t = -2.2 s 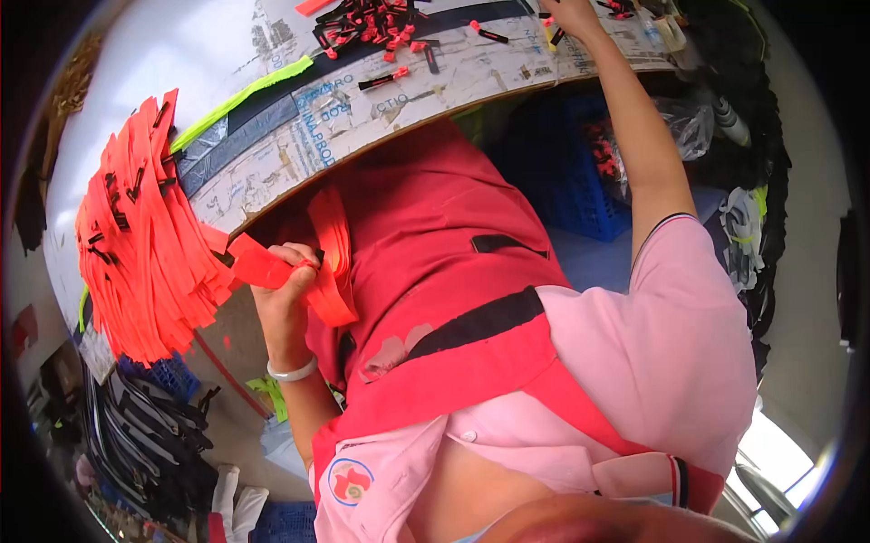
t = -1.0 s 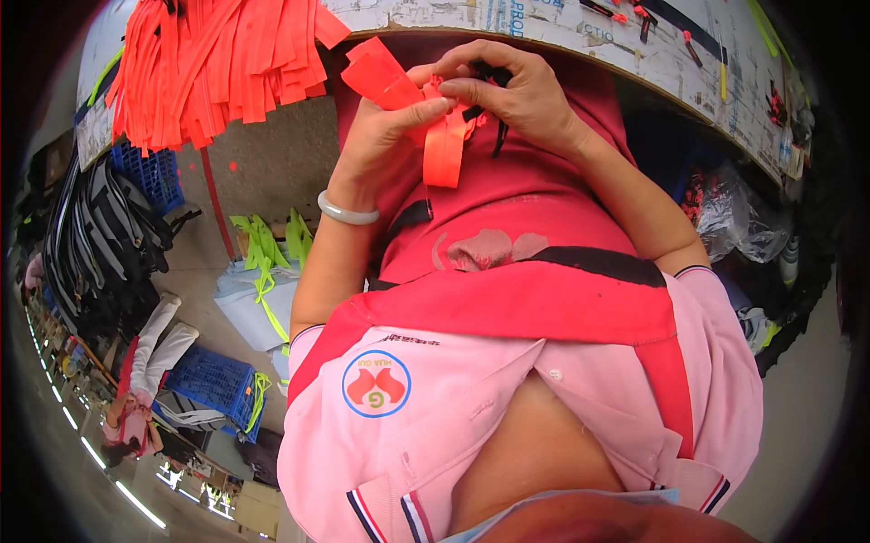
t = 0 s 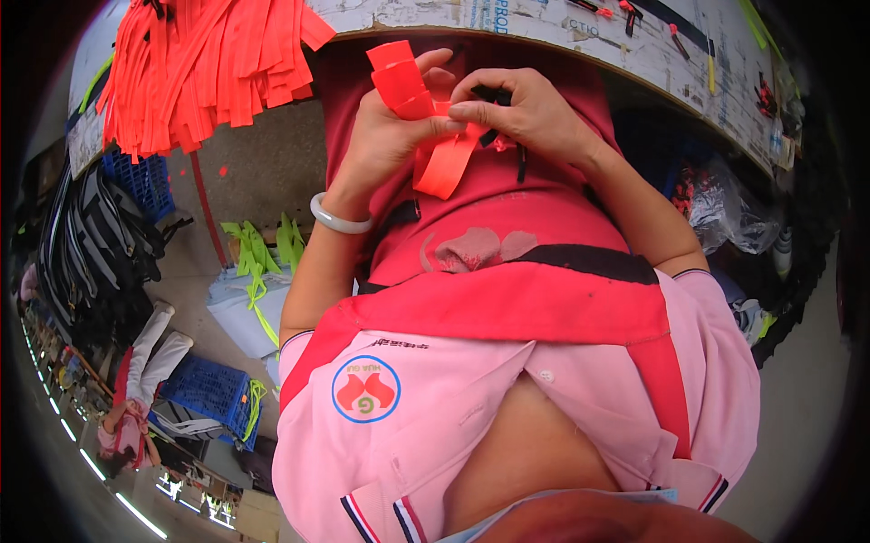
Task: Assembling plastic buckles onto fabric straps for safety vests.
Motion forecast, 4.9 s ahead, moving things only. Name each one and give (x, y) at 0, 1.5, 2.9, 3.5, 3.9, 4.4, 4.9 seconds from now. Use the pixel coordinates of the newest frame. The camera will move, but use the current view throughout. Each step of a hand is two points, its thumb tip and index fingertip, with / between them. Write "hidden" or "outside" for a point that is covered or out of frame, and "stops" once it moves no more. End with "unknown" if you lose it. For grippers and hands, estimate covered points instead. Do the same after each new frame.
bundle of orange fabric straps: (406, 92) (378, 81) (407, 88) (417, 92) (419, 94) (409, 87) (410, 85)
handful of black and orange buckles: (500, 119) (500, 88) (509, 107) (508, 109) (509, 108) (503, 108) (505, 102)
orange fabric strap: (447, 160) (436, 123) (443, 140) (442, 142) (441, 145) (437, 141) (436, 139)
orange buckle with black tab: hidden (477, 55) (495, 61) (484, 66) (479, 64) (473, 64) (470, 56)
left hand: (460, 119)/(447, 63) (427, 82)/(432, 71) (448, 92)/(457, 79) (449, 96)/(455, 81) (448, 97)/(451, 93) (446, 94)/(451, 85) (445, 92)/(450, 81)
right hand: (459, 107)/(463, 108) (456, 71)/(452, 74) (469, 82)/(467, 77) (469, 92)/(463, 75) (471, 89)/(461, 79) (468, 85)/(459, 79) (470, 80)/(463, 72)

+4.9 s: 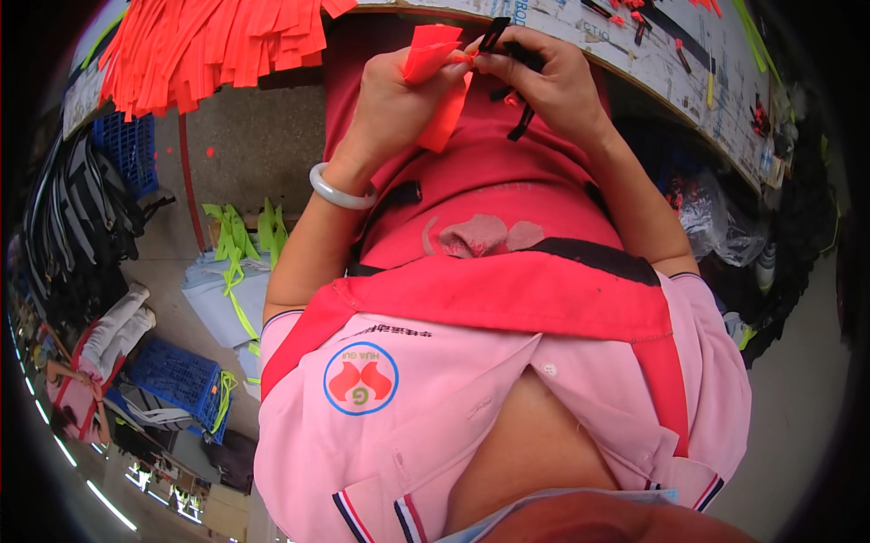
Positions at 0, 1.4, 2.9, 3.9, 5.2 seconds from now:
bundle of orange fabric straps: (426, 60) (401, 50) (367, 42) (369, 42) (366, 53)
handful of black and orange buckles: (518, 86) (521, 72) (518, 64) (506, 71) (497, 81)
orange fabric strap: (444, 115) (430, 112) (463, 58) (457, 76) (451, 91)
orange buckle with black tab: (489, 38) (496, 20) (447, 68) (438, 77) (429, 92)
left hand: (460, 70)/(465, 61) (452, 56)/(455, 47) (427, 41)/(431, 30) (422, 45)/(434, 39) (411, 59)/(426, 56)
right hand: (487, 60)/(479, 54) (490, 35)/(481, 31) (498, 17)/(484, 15) (458, 51)/(458, 54) (447, 66)/(455, 68)

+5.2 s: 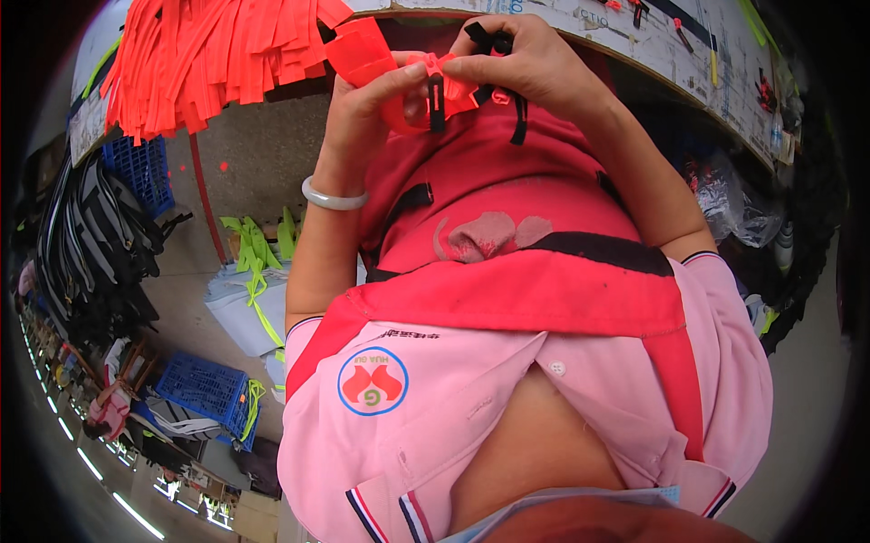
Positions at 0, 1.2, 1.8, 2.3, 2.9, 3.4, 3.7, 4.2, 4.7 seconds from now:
bundle of orange fabric straps: (368, 61) (386, 75) (401, 77) (402, 65) (407, 70) (391, 66) (392, 68) (397, 65) (366, 59)
handful of black and orange buckles: (502, 79) (492, 79) (501, 80) (497, 75) (502, 80) (507, 79) (515, 80) (514, 79) (514, 98)
orange fabric strap: (457, 92) (441, 100) (440, 90) (449, 93) (458, 100) (469, 97) (474, 101) (476, 102) (450, 106)
orange buckle with black tab: (435, 95) (456, 91) (458, 92) (465, 89) (474, 91) (453, 93) (455, 99) (458, 98) (422, 81)
left hand: (413, 63)/(428, 59) (438, 76)/(438, 58) (452, 71)/(460, 63) (451, 65)/(454, 47) (454, 74)/(457, 56) (441, 65)/(451, 58) (444, 71)/(455, 60) (446, 70)/(457, 63) (408, 53)/(426, 47)
right hand: (450, 67)/(458, 69) (445, 77)/(448, 54) (458, 71)/(460, 55) (458, 67)/(458, 51) (464, 77)/(463, 58) (467, 66)/(466, 66) (475, 70)/(475, 70) (473, 69)/(475, 74) (471, 106)/(481, 103)

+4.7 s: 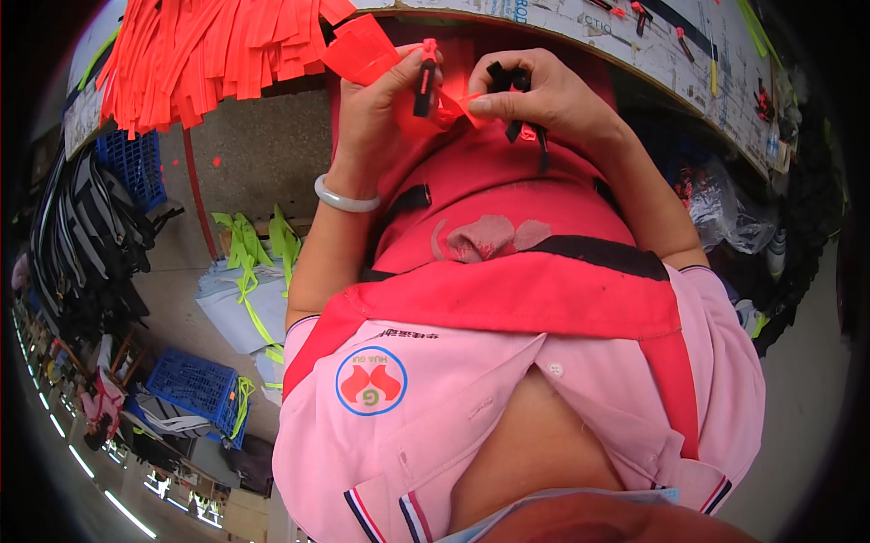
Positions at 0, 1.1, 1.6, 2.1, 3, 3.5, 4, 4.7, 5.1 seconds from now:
bundle of orange fabric straps: (368, 57) (402, 75) (411, 87) (426, 82) (467, 41) (444, 31) (432, 26) (391, 104) (399, 52)
handful of black and orange buckles: (517, 103) (511, 88) (502, 101) (503, 98) (524, 43) (540, 61) (502, 107) outside (474, 22)
orange fabric strap: (451, 109) (470, 110) (446, 123) (450, 125) (495, 91) (503, 86) (489, 66) outside hidden
orange buckle with black tab: (424, 81) (455, 101) (461, 116) (466, 114) (498, 51) (488, 57) (465, 117) outside hidden
left hand: (411, 52)/(430, 47) (452, 82)/(457, 70) (449, 95)/(456, 82) (459, 89)/(465, 75) (495, 35)/(512, 40) (487, 32)/(486, 24) (484, 38)/(484, 36) (386, 66)/(399, 62) (444, 59)/(448, 57)
right hand: (474, 110)/(483, 107) (468, 72)/(466, 60) (462, 96)/(460, 76) (466, 90)/(467, 71) (510, 17)/(517, 22) (513, 26)/(518, 44) (470, 94)/(464, 84) outside (430, 26)/(423, 27)

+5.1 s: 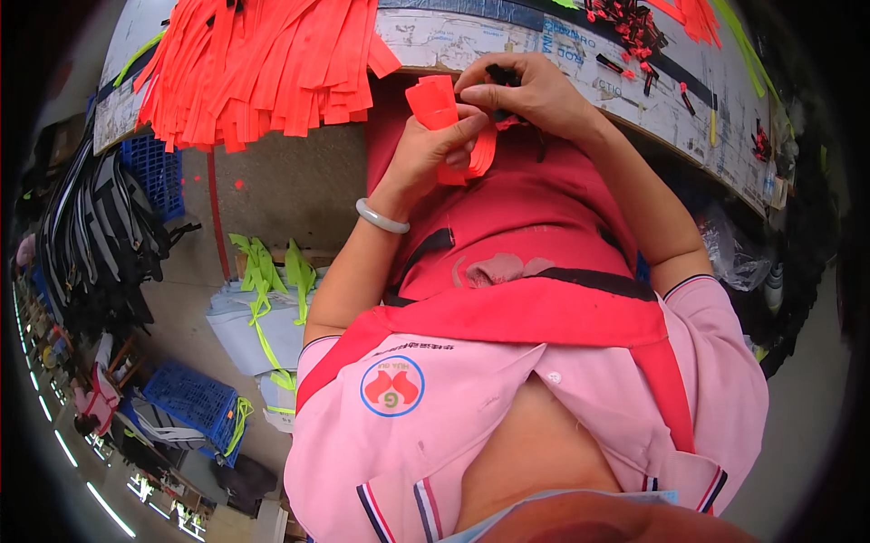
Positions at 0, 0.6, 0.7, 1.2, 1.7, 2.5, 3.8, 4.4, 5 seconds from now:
bundle of orange fabric straps: (438, 111) (421, 97) (434, 100) (436, 108) (441, 108) (431, 107) (444, 120) (422, 113) (415, 107)
handful of black and orange buckles: (507, 92) (525, 101) (521, 109) (515, 133) (514, 121) (525, 123) stops
orange fabric strap: hidden hidden hidden hidden (491, 152) (464, 159) (470, 169) (462, 160) (485, 145)
orange buckle with black tab: hidden hidden hidden hidden hidden (487, 142) (500, 154) (483, 139) (471, 143)
left hand: (477, 122)/(480, 119) (459, 97)/(469, 93) (471, 110)/(474, 103) (476, 118)/(476, 119) (478, 119)/(480, 120) (476, 117)/(479, 107) (476, 131)/(484, 124) (467, 120)/(471, 107) (455, 115)/(467, 112)
right hand: (470, 94)/(463, 93) (494, 95)/(496, 96) (489, 101)/(492, 100) (489, 125)/(495, 125) (490, 94)/(488, 111) (491, 117)/(487, 115) (487, 124)/(484, 120) (488, 122)/(486, 125) (490, 125)/(488, 126)

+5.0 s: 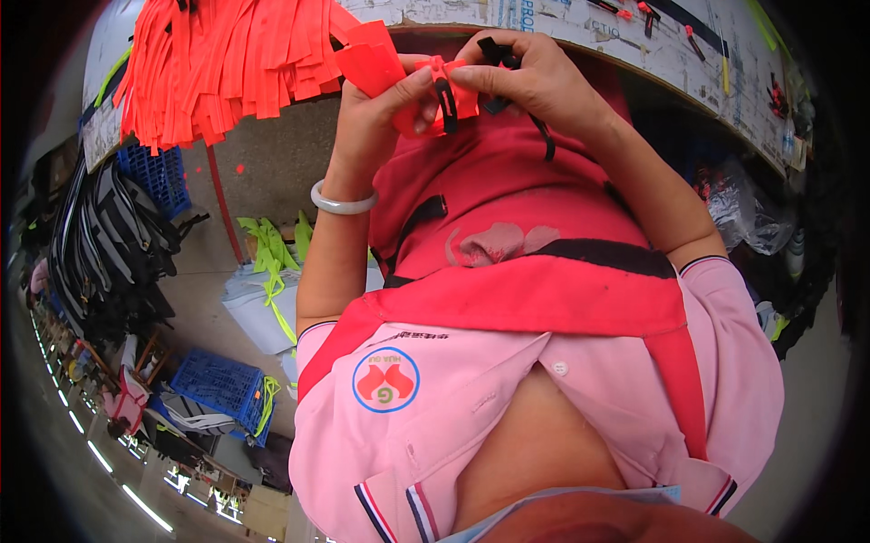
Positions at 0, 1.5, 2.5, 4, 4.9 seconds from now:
bundle of orange fabric straps: (378, 68) (382, 73) (398, 84) (464, 45) (384, 24)
handful of black and orange buckles: (500, 76) (497, 79) (496, 93) (521, 34) (489, 98)
orange fabric strap: (461, 98) (462, 107) (447, 119) (508, 97) (462, 60)
orange buckle with black tab: (444, 98) (453, 108) (462, 108) (493, 57) (440, 102)
left hand: (423, 70)/(437, 65) (426, 81)/(437, 76) (444, 87)/(449, 68) (492, 36)/(507, 36) (438, 22)/(444, 16)
right hand: (461, 75)/(463, 78) (456, 79)/(465, 80) (455, 92)/(452, 70) (506, 19)/(515, 22) (457, 110)/(448, 89)

